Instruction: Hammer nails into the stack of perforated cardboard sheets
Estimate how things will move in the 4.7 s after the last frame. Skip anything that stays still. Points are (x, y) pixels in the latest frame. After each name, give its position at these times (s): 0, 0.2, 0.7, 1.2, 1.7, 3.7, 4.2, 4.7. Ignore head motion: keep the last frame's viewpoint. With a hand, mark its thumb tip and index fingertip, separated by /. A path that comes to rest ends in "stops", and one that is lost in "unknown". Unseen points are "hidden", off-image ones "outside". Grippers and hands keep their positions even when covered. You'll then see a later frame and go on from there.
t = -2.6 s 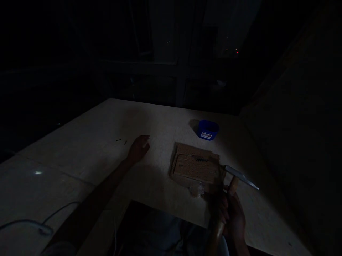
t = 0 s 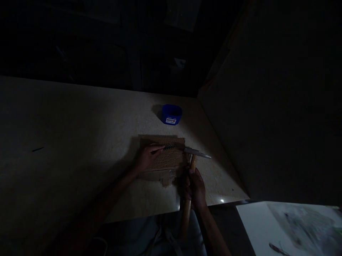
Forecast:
wooden-handled hammer: (191, 173) (190, 171) (184, 159) (181, 155) (179, 155) (206, 174) (205, 178) (206, 178)
small dark nail: (37, 149) (37, 149) (37, 149) (37, 149) (37, 149) hidden hidden (116, 133)
left hand: (162, 150)/(166, 146) (162, 150)/(164, 142) (160, 151)/(162, 142) (161, 152)/(162, 144) (160, 151)/(163, 147) (34, 156)/(32, 154) unknown
right hand: (191, 170)/(188, 170) (189, 169)/(185, 170) (180, 164)/(175, 158) (178, 161)/(174, 157) (177, 161)/(173, 157) (203, 179)/(199, 176) (202, 178)/(201, 179) (204, 176)/(200, 174)

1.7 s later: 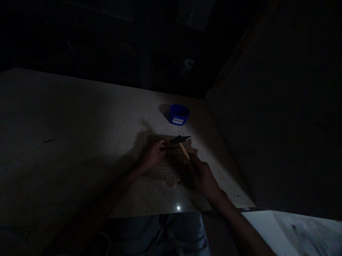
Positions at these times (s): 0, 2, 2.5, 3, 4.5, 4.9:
wooden-handled hammer: (186, 156) (212, 177) (211, 181) (212, 181) (207, 179) (202, 167)
small dark nail: (49, 141) hidden hidden (126, 130) (169, 148) (169, 146)
left hand: (166, 150)/(169, 146) (46, 146)/(43, 145) unknown
right hand: (184, 162)/(180, 158) (209, 182)/(204, 178) (209, 180)/(206, 182) (210, 179)/(205, 177) (204, 177)/(200, 177) (197, 169)/(192, 167)

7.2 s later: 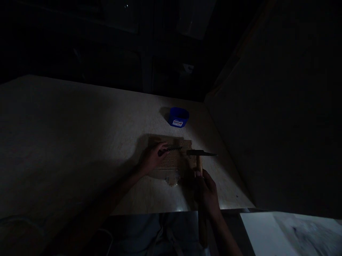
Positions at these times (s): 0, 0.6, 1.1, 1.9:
wooden-handled hammer: (199, 173) (212, 183) (222, 192) (204, 187)
stack of perforated cardboard sheets: (171, 159) (172, 159) (184, 157) (212, 157)
left hand: (168, 152)/(168, 144) (162, 161)/(151, 142) (173, 162)/(168, 143) (181, 154)/(175, 146)

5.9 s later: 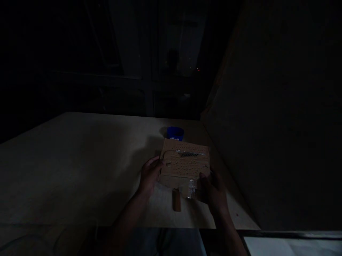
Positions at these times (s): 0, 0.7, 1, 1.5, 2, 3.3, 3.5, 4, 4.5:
stack of perforated cardboard sheets: (185, 164) (68, 205) (62, 209) (70, 208) (70, 208) (72, 208) stops
left hand: (164, 161)/(159, 157) (33, 225)/(29, 216) (68, 213)/(72, 204) (82, 208)/(86, 200) stops
right hand: (196, 172)/(200, 164) (95, 194)/(99, 181) (97, 193)/(94, 185) (73, 195)/(73, 190) (82, 192)/(65, 195) (79, 188)/(73, 193) (77, 193)/(71, 200) (85, 182)/(80, 182) (78, 187)/(69, 193)

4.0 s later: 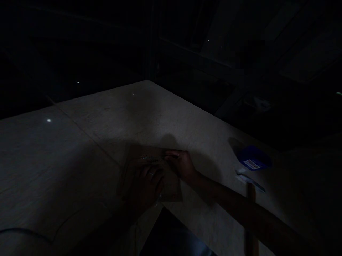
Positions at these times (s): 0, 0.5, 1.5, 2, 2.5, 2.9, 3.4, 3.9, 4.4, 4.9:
right hand: (166, 157)/(162, 155) (167, 161)/(159, 162) (166, 137)/(164, 140) (154, 164)/(151, 167) (159, 166)/(150, 168) (154, 150)/(151, 150) (161, 133)/(162, 134) (155, 137)/(157, 141) (145, 164)/(148, 167) (160, 136)/(157, 135)

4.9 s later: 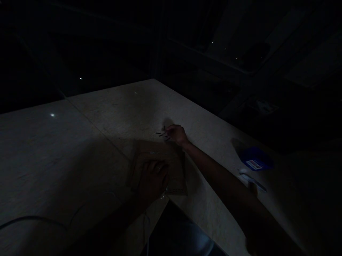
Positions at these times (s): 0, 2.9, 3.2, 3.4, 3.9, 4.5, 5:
stack of perforated cardboard sheets: (159, 167) (234, 189) (225, 184) (228, 187) (234, 195) (235, 204) (238, 198)
left hand: (168, 174)/(171, 167) (200, 181)/(194, 165) (203, 186)/(199, 172) (205, 190)/(201, 175) (215, 200)/(200, 181) (207, 195)/(196, 184) (219, 192)/(206, 181)
right hand: (166, 133)/(163, 132) (255, 217)/(256, 203) (251, 214)/(250, 201) (257, 218)/(255, 206) (269, 224)/(263, 216) (269, 219)/(257, 209) (268, 210)/(260, 205)

